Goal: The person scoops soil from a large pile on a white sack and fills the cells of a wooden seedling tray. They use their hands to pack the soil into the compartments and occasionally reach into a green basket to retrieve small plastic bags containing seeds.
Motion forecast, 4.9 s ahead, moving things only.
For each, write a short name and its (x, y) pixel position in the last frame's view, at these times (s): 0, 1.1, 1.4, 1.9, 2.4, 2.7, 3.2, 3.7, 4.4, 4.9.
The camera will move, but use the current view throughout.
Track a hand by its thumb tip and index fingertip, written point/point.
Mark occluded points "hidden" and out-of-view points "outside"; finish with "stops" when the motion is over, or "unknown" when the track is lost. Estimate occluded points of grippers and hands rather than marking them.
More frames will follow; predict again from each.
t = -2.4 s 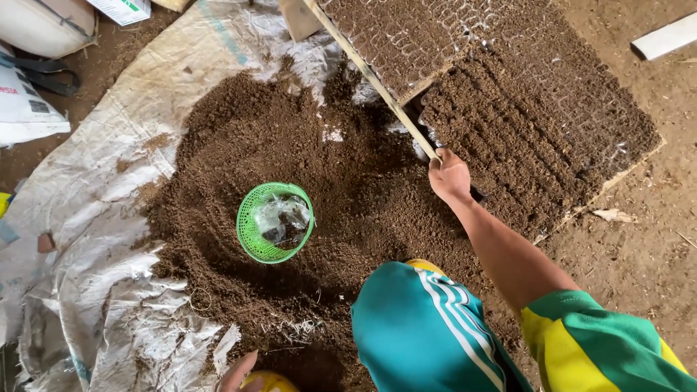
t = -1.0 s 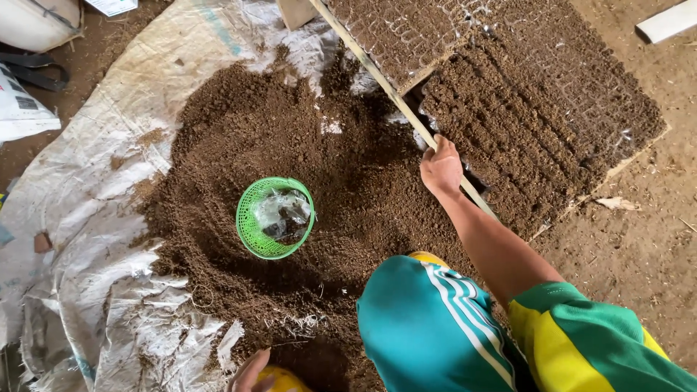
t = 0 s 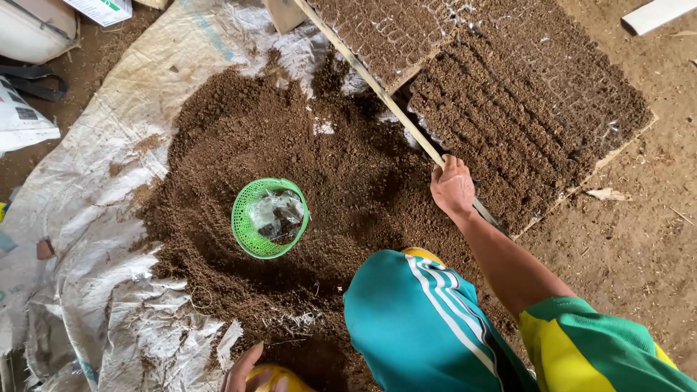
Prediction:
small clear plastic bag: hidden hidden hidden hidden hidden hidden hidden (219, 242) (191, 278) (222, 262)
right hand: (437, 166)/(440, 159) (420, 243)/(415, 243) (414, 227)/(403, 217) (253, 188)/(251, 183) (289, 205)/(290, 210) (286, 201)/(283, 189) (297, 198)/(298, 203) (227, 229)/(231, 231) (236, 266)/(222, 276) (219, 252)/(220, 253)

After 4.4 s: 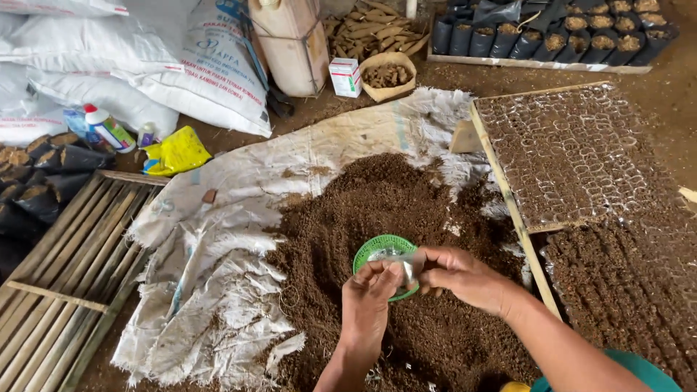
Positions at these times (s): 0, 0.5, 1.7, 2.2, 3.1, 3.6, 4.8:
small clear plastic bag: hidden hidden hidden hidden (422, 262) (427, 286) (420, 276)
left hand: (397, 266)/(402, 271) (400, 265)/(404, 264) outside/(423, 388) outside/(428, 382) (412, 280)/(415, 273) (430, 294)/(433, 292) (415, 281)/(420, 301)
right hand: (424, 278)/(410, 279) (412, 263)/(410, 264) (399, 267)/(399, 275) (406, 262)/(408, 273) (426, 273)/(403, 268) (430, 281)/(428, 283) (426, 275)/(424, 287)

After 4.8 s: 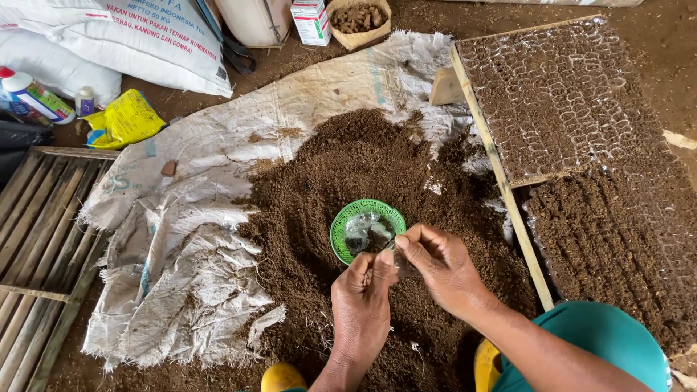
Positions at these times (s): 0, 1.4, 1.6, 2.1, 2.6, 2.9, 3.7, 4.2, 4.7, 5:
small clear plastic bag: (393, 250) (399, 257) (401, 259) (393, 265) (395, 266) (387, 260) (393, 258) (408, 265) (444, 291) (397, 287)
left hand: (387, 258)/(394, 278) (383, 256)/(393, 261) (385, 258)/(390, 255) (377, 252)/(383, 267) (376, 251)/(385, 262) (368, 249)/(379, 251) (376, 251)/(378, 259) (352, 241)/(403, 255) (386, 303)/(422, 284) (385, 322)/(389, 275)
right hand: (401, 247)/(399, 262) (405, 245)/(397, 256) (402, 250)/(401, 258) (402, 255)/(401, 266) (410, 250)/(403, 266) (406, 264)/(402, 267) (411, 256)/(413, 264) (420, 258)/(421, 262) (475, 274)/(467, 270) (456, 298)/(452, 287)

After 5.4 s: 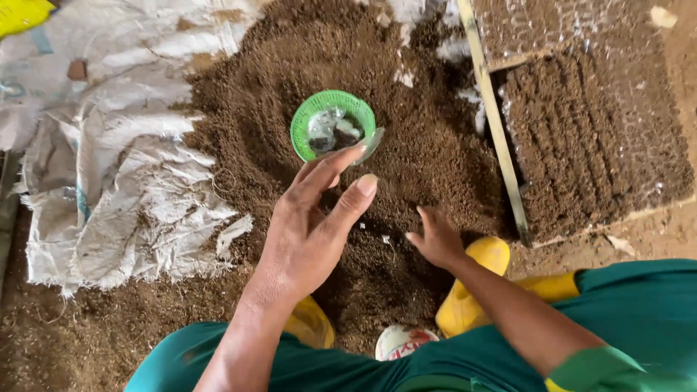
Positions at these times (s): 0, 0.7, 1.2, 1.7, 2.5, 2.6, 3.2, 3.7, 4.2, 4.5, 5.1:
small clear plastic bag: (368, 145) (407, 178) (425, 190) (422, 187) (395, 157) (378, 142) (383, 149) (399, 165) (422, 185) (427, 181) (423, 165)
left hand: (369, 185)/(364, 145) (409, 221)/(413, 179) (421, 225)/(425, 189) (415, 206)/(422, 198) (406, 186)/(400, 160) (390, 175)/(385, 143) (393, 184)/(389, 149) (401, 199)/(410, 166) (419, 209)/(436, 179) (428, 177)/(435, 173) (424, 198)/(433, 166)
right hand: (408, 236)/(417, 209) (423, 228)/(420, 234) (507, 101)/(499, 127) (489, 95)/(478, 136) (445, 139)/(435, 146) (418, 181)/(418, 192) (427, 310)/(408, 301) (429, 220)/(430, 243) (482, 102)/(470, 128) (475, 104)/(465, 138) (428, 140)/(400, 151)

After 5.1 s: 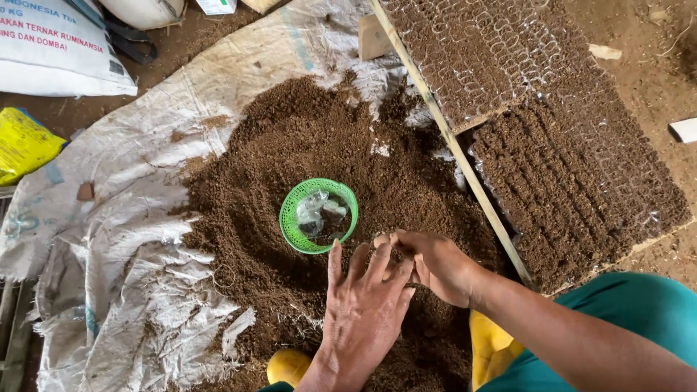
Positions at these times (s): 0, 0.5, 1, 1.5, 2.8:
small clear plastic bag: (400, 255) (403, 258) (401, 259) (396, 268) (376, 250)
left hand: (407, 288)/(408, 257) (411, 286)/(403, 260) (388, 254)/(373, 258) (384, 260)/(379, 265) (343, 238)/(386, 264)
right hand: (400, 230)/(377, 242) (400, 237)/(386, 248) (400, 233)/(382, 247) (399, 241)/(376, 255) (388, 243)/(385, 249)

